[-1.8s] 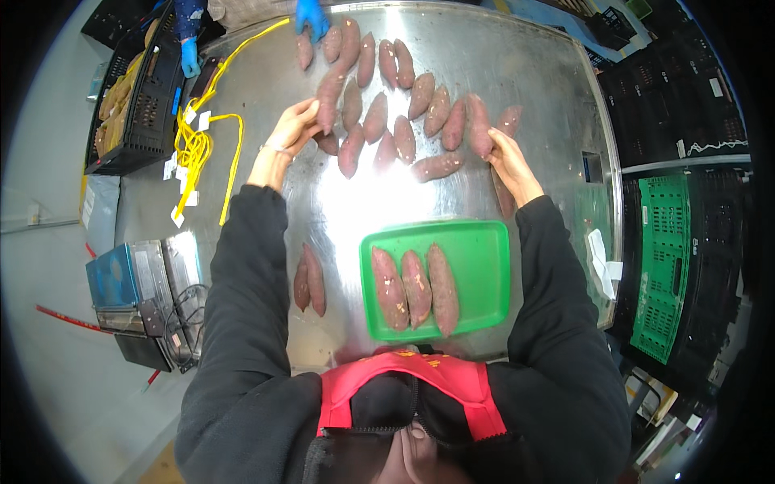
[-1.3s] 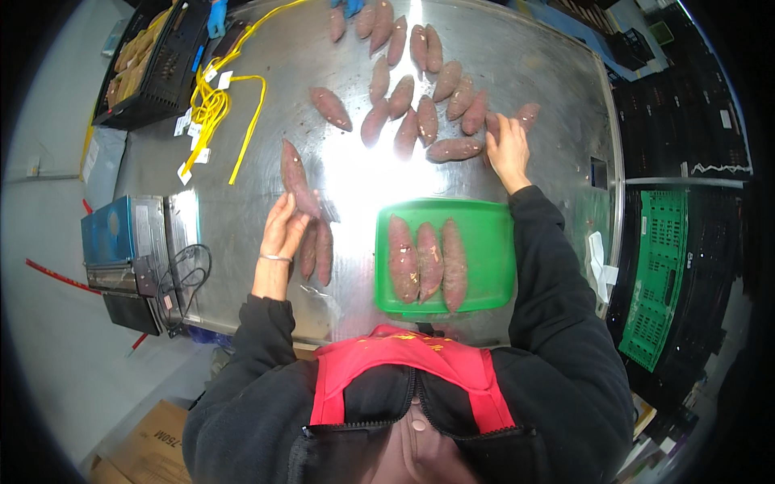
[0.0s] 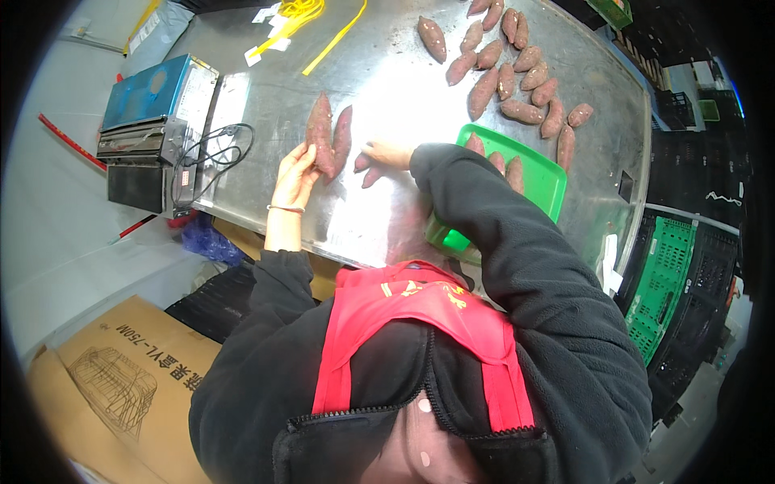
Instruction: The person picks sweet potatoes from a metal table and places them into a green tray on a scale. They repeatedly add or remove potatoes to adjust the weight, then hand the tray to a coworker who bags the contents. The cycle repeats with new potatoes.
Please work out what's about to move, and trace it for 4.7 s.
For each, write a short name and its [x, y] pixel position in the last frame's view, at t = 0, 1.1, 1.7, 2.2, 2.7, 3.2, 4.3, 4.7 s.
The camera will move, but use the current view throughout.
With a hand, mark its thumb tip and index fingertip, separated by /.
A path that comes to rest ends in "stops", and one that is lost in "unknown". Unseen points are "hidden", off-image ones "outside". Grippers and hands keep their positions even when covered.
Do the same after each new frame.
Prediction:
long tapered sweet potato: [320, 134] [340, 137] stops
slender purple sweet potato: [366, 161] [469, 161] [481, 169] [478, 166] [478, 165] [482, 175] [375, 21] [375, 26]
bunch of sweet potatoes: [496, 162] [488, 187] [486, 178] [486, 178] [484, 173] [484, 180] [376, 27] [374, 32]
left hand: [310, 147]/[319, 140] [463, 174]/[452, 151] [467, 174]/[459, 151] [351, 118]/[341, 111] [470, 162]/[439, 140] [499, 169]/[468, 160] [340, 6]/[356, 17] [339, 15]/[350, 24]
right hand: [372, 165]/[363, 152] [510, 208]/[531, 188] [518, 206]/[525, 187] [550, 220]/[559, 208] [514, 183]/[513, 179] [514, 180]/[506, 176] [390, 8]/[393, 24] [387, 14]/[393, 31]

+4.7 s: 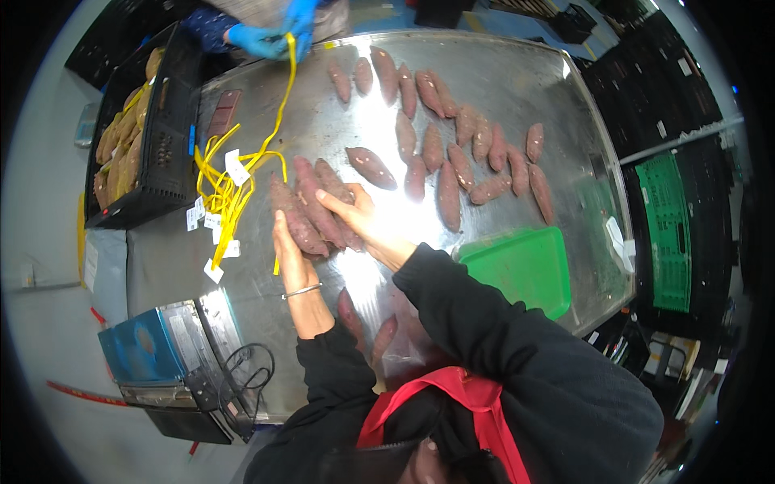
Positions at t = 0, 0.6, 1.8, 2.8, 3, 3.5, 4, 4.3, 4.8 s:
slender purple sweet potato: [314, 201] [323, 203] [331, 204] [327, 202] [325, 198] [319, 185] [328, 175] [327, 164] hidden
bunch of sweet potatoes: [317, 209] [322, 211] [325, 213] [319, 213] [314, 209] [307, 198] [313, 184] [309, 170] [302, 171]
left hand: [274, 213]/[286, 204] [281, 217]/[295, 205] [289, 215]/[297, 206] [284, 218]/[289, 204] [281, 219]/[282, 202] [278, 215]/[271, 194] [291, 180]/[278, 180] [293, 146]/[270, 164] [264, 156]/[286, 165]
right hand: [322, 193]/[333, 193] [330, 195]/[338, 195] [334, 194]/[346, 191] [331, 198]/[341, 187] [332, 196]/[339, 180] [329, 190]/[338, 166] [333, 167]/[337, 163] [328, 142]/[323, 164] [308, 150]/[309, 162]

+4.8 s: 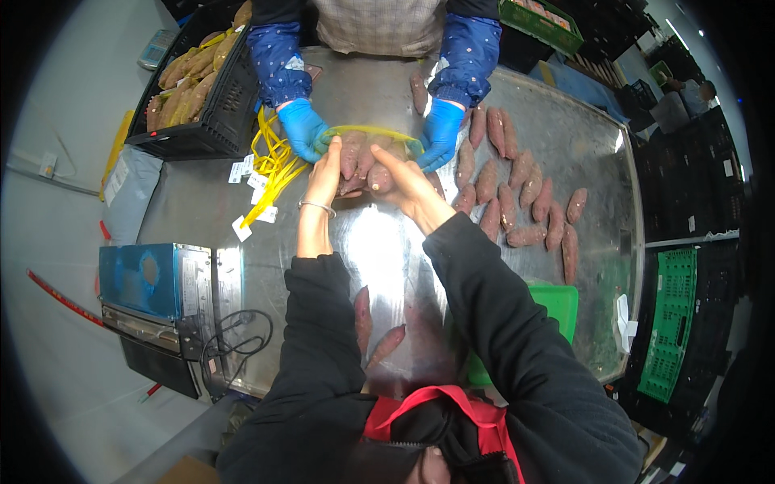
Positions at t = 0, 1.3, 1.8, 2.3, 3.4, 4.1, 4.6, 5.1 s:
long tapered sweet potato: [362, 319] [362, 319] [362, 319] [357, 307] [513, 345] stops
bunch of sweet potatoes: [366, 163] [519, 144] stops
long brownish sweet potato: [569, 254] [569, 254] [569, 254] [569, 254] [520, 329] [534, 336] [534, 333] [522, 331]
left hand: [334, 137]/[349, 153] [269, 293]/[256, 277] [371, 343]/[359, 310] [369, 338]/[357, 310] [502, 343]/[505, 309] [528, 304]/[524, 309] [477, 283]/[475, 283] [300, 267]/[276, 258]
right hand: [378, 146]/[373, 157] [597, 281]/[605, 265] [588, 334]/[596, 322] [570, 281]/[579, 270] [512, 339]/[521, 329] [529, 363]/[540, 337] [525, 347]/[537, 334] [523, 336]/[531, 321]

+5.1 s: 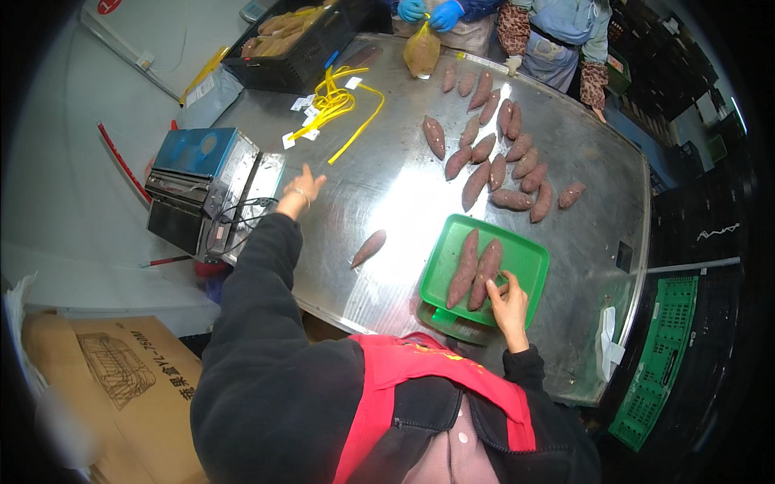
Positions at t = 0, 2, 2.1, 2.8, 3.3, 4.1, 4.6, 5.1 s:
small pointed sweet potato: [368, 248] [368, 248] [368, 248] [368, 248] [378, 231] [460, 262] stops
large pointed sweet potato: [476, 185] [502, 280] stops
short smooth sweet potato: [458, 162] [446, 266] stops
left hand: [321, 177]/[306, 169] [449, 263]/[434, 218] [447, 262]/[433, 218] [289, 221]/[289, 215] [386, 245]/[374, 227] [437, 253]/[430, 231] [389, 250]/[391, 230] [394, 244]/[394, 236]
right hand: [487, 282]/[500, 275] [502, 267]/[517, 260] [504, 267]/[517, 260] [549, 313]/[554, 310] [542, 318]/[547, 314] [527, 312]/[533, 307] [543, 303]/[555, 293] [543, 209]/[555, 213]

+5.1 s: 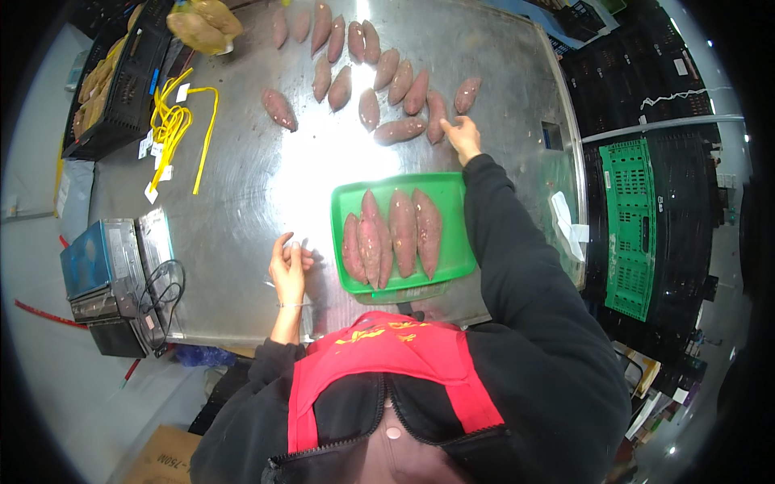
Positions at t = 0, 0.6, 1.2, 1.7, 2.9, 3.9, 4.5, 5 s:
reddish sweet potato: [436, 116] [453, 179] [433, 232] [431, 226] [386, 246] stops
small pointed sweet potato: [369, 236] [369, 236] [369, 236] [369, 236] [276, 266] [273, 272] [276, 278] [276, 278]
left hand: [295, 245]/[292, 234] [298, 247]/[296, 237] [290, 272]/[287, 258] [306, 276]/[307, 266] [283, 264]/[252, 252] [283, 272]/[257, 258] [306, 255]/[285, 237] [366, 256]/[340, 230]
right hand: [440, 122]/[457, 120] [456, 179]/[456, 184] [424, 236]/[442, 223] [424, 229]/[444, 215] [412, 232]/[434, 209] [467, 235]/[475, 225] [422, 231]/[428, 219] [435, 137]/[435, 134]

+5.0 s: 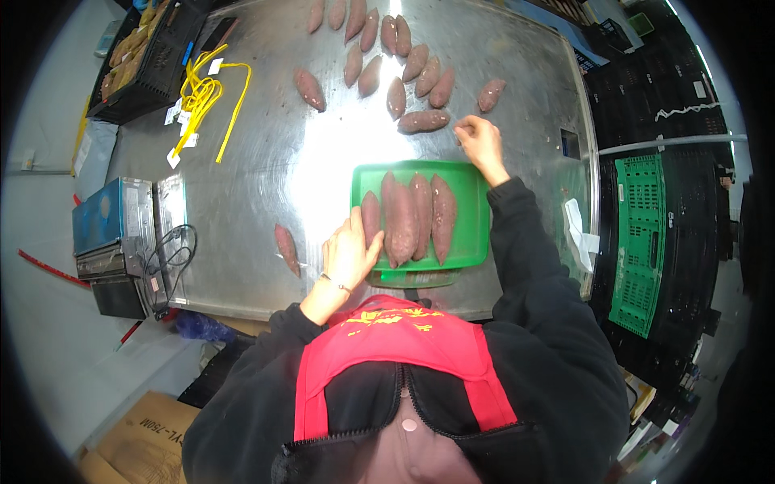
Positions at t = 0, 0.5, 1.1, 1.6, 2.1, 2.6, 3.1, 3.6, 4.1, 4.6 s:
short smooth sweet potato: [371, 220] [373, 219] [368, 223] [280, 242] [258, 252] [267, 239] [269, 237] [273, 252] stops
stubby white-flecked sweet potato: [396, 98] [395, 92] [446, 133] [433, 212] [436, 209] [436, 209] [436, 209] [435, 210] [433, 215] [424, 211]
left hand: [380, 235]/[357, 208] [384, 236]/[359, 206] [374, 228]/[353, 203] [280, 242]/[266, 235] [260, 246]/[239, 240] [268, 234]/[247, 227] [267, 233]/[248, 225] [391, 209]/[375, 198] [401, 208]/[391, 205] [398, 204]/[379, 197]
right hand: [457, 130]/[458, 127] [389, 96]/[412, 90] [468, 132]/[440, 122] [433, 215]/[443, 190] [467, 202]/[475, 188] [475, 209]/[482, 199] [461, 211]/[467, 201] [446, 203]/[451, 199] [446, 205]/[446, 199] [437, 207]/[446, 199]

